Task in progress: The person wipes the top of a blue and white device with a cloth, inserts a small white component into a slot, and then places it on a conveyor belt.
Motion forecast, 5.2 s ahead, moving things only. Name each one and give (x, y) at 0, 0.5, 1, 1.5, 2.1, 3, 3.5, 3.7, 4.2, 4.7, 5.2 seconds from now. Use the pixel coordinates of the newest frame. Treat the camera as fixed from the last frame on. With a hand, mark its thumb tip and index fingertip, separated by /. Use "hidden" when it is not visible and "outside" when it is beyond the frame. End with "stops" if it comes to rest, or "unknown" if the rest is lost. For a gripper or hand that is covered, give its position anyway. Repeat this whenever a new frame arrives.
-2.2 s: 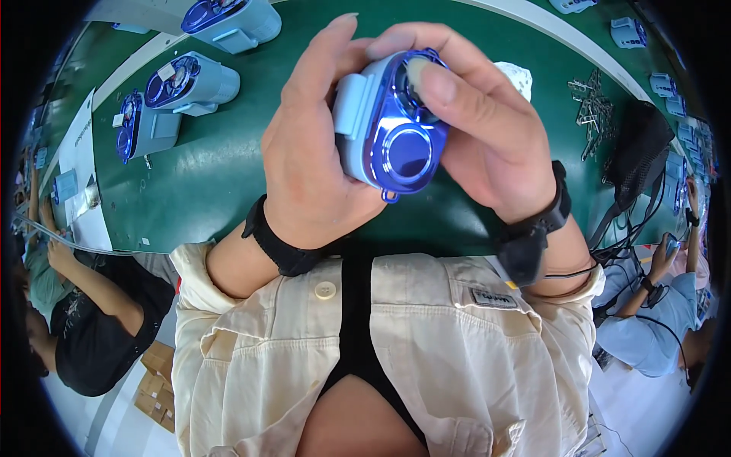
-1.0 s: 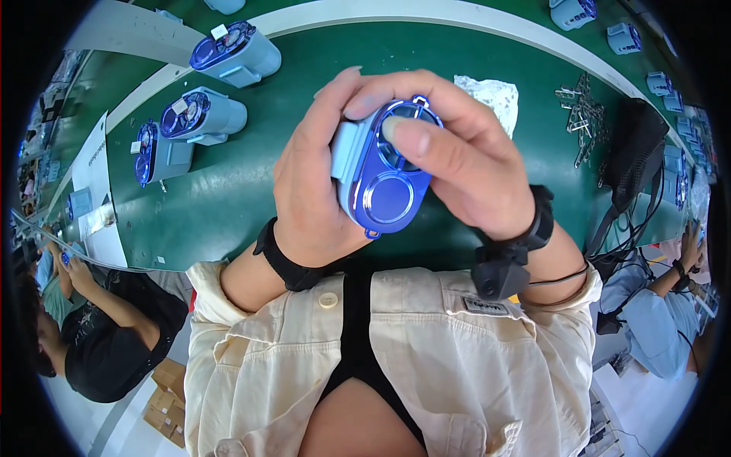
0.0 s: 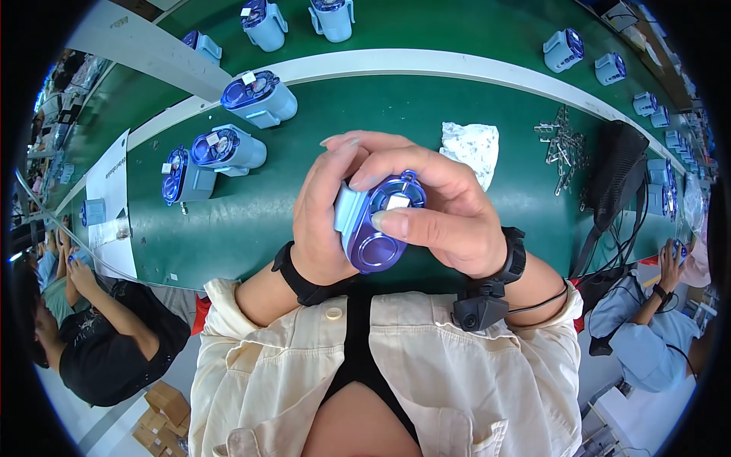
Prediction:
light blue device with shiny dark blue top: (379, 222) (435, 55) (564, 48) stops
light blue device with shiny dark blue top: (332, 18) (332, 18) (332, 18) (381, 197) (377, 197) (376, 189) (390, 205) (379, 205) (377, 201) (375, 200) (381, 214)
left hand: (403, 211)/(352, 138) (414, 210)/(330, 118) (417, 211)/(320, 120) (417, 246)/(362, 112) (409, 209)/(339, 116) (405, 199)/(341, 112) (419, 226)/(339, 101) (418, 241)/(359, 115) (418, 224)/(355, 116) (417, 218)/(351, 110) (416, 220)/(343, 130)
right hand: (390, 227)/(355, 181) (457, 27)/(424, 21) outside (429, 217)/(350, 134) (409, 183)/(410, 163) (409, 162)/(396, 116) (412, 180)/(390, 143) (411, 184)/(401, 143) (422, 189)/(417, 158) (427, 170)/(401, 134) (394, 185)/(355, 147)

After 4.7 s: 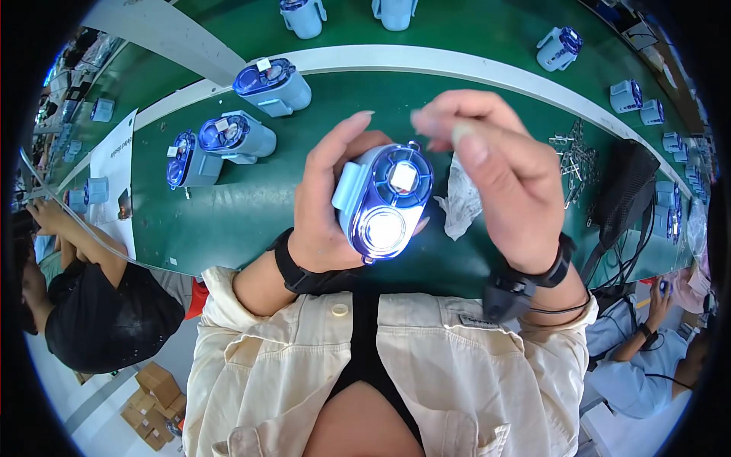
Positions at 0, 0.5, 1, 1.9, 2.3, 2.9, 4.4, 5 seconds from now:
light blue device with shiny dark blue top: (383, 201) (387, 216) (386, 211) (510, 36) (536, 41) stops
light blue device with shiny dark blue top: (394, 11) (394, 11) (394, 11) (394, 11) (385, 69) (342, 221) (363, 220) (357, 199)
left hand: (422, 221)/(366, 108) (421, 223)/(356, 128) (421, 221)/(354, 122) (433, 228)/(342, 107) (420, 211)/(325, 90) (424, 243)/(360, 120) (405, 232)/(344, 128) (411, 225)/(347, 129)
right hand: (439, 178)/(415, 137) (404, 189)/(367, 146) (404, 193)/(363, 153) outside (447, 83)/(422, 12) (409, 224)/(406, 191) (415, 182)/(392, 148) (395, 200)/(384, 162)

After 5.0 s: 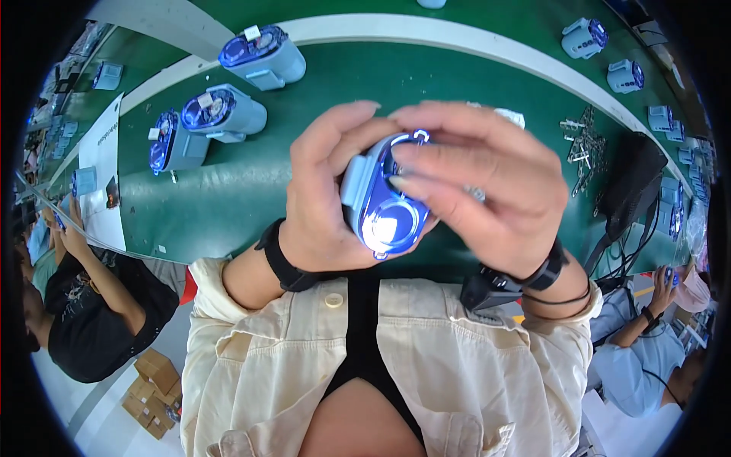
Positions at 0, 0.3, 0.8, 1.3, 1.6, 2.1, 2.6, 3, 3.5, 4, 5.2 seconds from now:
light blue device with shiny dark blue top: (386, 194) (385, 190) (390, 203) (396, 205) (392, 209) (394, 223) (397, 217) (360, 126) (422, 42) outside outside
light blue device with shiny dark blue top: (432, 3) (432, 3) (432, 3) (432, 3) (432, 3) (432, 3) (432, 3) (432, 3) (432, 3) (383, 211) (369, 184)
left hand: (426, 215)/(364, 104) (430, 226)/(365, 102) (426, 215)/(367, 112) (429, 225)/(371, 113) (425, 227)/(361, 116) (420, 246)/(351, 122) (430, 227)/(343, 126) (406, 176)/(304, 87) (414, 183)/(314, 84) (427, 254)/(391, 83) (407, 190)/(369, 78)
right hand: (415, 189)/(406, 145) (413, 195)/(398, 160) (409, 191)/(386, 103) (413, 207)/(371, 112) (401, 197)/(373, 111) (426, 209)/(372, 132) (439, 214)/(386, 121) (356, 115)/(347, 52) outside (462, 220)/(428, 122) (440, 162)/(432, 136)

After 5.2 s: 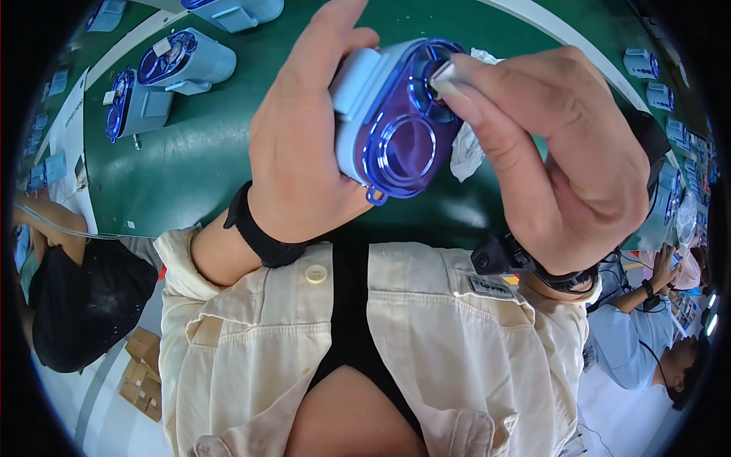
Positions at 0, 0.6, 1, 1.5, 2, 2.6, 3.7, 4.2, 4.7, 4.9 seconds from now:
light blue device with shiny dark blue top: (397, 118) (410, 119) (401, 96) (444, 142) outside hidden hidden hidden hidden hidden
light blue device with shiny dark blue top: (234, 10) (234, 10) (234, 10) (234, 10) (234, 10) outside (386, 118) (376, 106) (375, 110) (372, 119)
left hand: (411, 141)/outside (408, 128)/outside (395, 112)/outside (413, 148)/outside (423, 135)/outside (441, 151)/outside (431, 172)/(370, 6) (419, 167)/(362, 14) (413, 164)/(362, 5) (410, 156)/outside
right hand: (468, 106)/(465, 70) (444, 102)/(447, 57) (443, 87)/(441, 55) (434, 90)/(379, 38) outside outside (432, 103)/(438, 86) (424, 91)/(422, 60) (411, 87)/outside (374, 95)/(343, 1)

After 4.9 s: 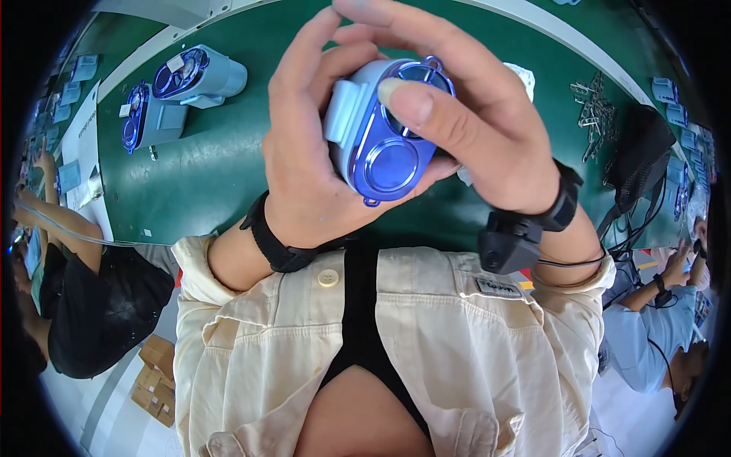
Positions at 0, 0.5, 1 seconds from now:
light blue device with shiny dark blue top: (388, 131) (388, 135) (368, 108)
left hand: (425, 165)/(370, 20) (437, 178)/(351, 31) (439, 152)/(312, 19)
right hand: (391, 112)/(357, 21) (413, 106)/(355, 42) (401, 73)/(335, 23)

